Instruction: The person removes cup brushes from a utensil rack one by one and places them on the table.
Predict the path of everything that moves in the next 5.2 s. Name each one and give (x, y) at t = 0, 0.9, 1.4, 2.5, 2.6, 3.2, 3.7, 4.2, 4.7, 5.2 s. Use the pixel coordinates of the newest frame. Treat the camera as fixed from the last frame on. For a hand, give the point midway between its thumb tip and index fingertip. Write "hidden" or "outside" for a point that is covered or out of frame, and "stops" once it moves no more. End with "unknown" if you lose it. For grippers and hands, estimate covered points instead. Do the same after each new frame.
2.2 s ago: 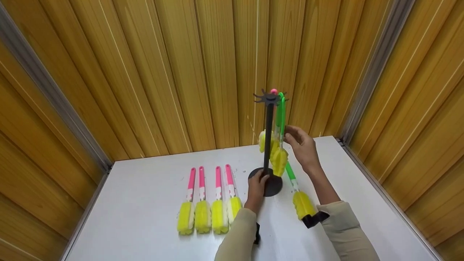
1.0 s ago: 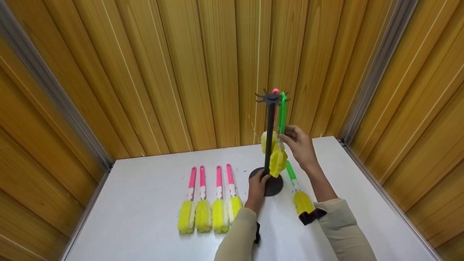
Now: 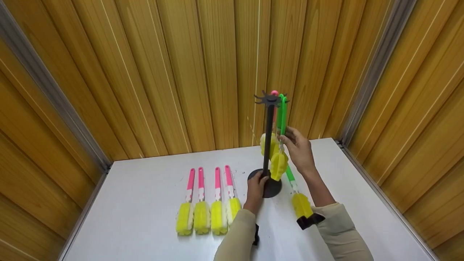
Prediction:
green-handled yellow sponge cup brush: (281, 140) (286, 141) (290, 144) (292, 152) (293, 153) (302, 157) (311, 161) (317, 165) (322, 170) (323, 175)
right hand: (285, 133) (289, 133) (294, 137) (296, 145) (296, 146) (304, 149) (312, 152) (320, 156) (325, 159) (324, 163)

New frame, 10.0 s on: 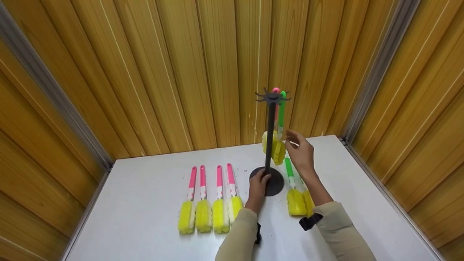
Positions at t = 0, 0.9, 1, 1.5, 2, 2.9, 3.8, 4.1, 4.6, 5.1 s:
green-handled yellow sponge cup brush: (281, 130) (280, 130) (280, 129) (282, 131) (280, 134) (281, 133) (284, 132) (287, 133) (290, 133) (292, 136)
right hand: (290, 138) (282, 125) (282, 125) (284, 129) (283, 131) (283, 131) (287, 129) (289, 129) (293, 129) (294, 131)

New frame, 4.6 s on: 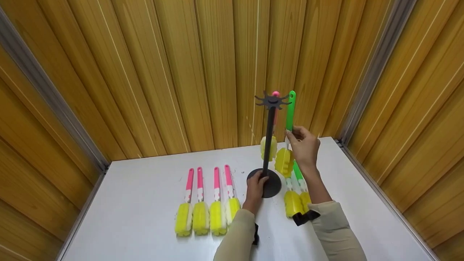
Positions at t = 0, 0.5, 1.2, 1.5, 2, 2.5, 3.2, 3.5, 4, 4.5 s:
green-handled yellow sponge cup brush: (289, 136) (290, 138) (298, 145) (301, 148) (308, 157) (317, 165) (320, 177) (320, 180) (317, 180) (314, 184)
right hand: (292, 132) (293, 135) (301, 140) (305, 144) (310, 150) (319, 156) (320, 168) (319, 170) (318, 170) (315, 174)

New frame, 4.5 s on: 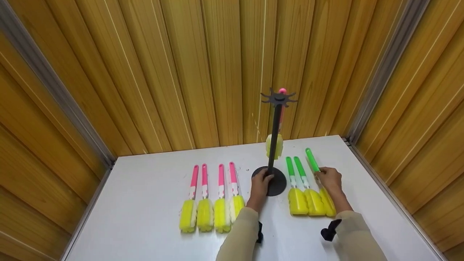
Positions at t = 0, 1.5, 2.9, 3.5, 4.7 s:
right hand: (321, 173) (322, 177) (320, 176) (312, 160) (288, 137)

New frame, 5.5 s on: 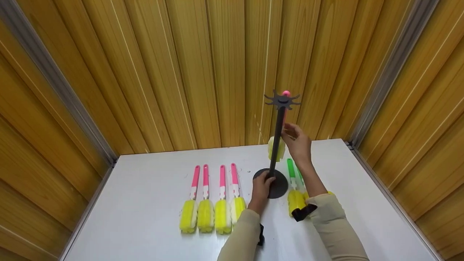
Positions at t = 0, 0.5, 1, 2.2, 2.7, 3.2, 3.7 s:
pink-handled yellow sponge cup brush: (283, 128) (283, 127) (284, 128) (286, 127) (293, 125) (303, 132) (308, 144)
right hand: (286, 131) (286, 128) (286, 126) (291, 123) (298, 121) (309, 126) (313, 136)

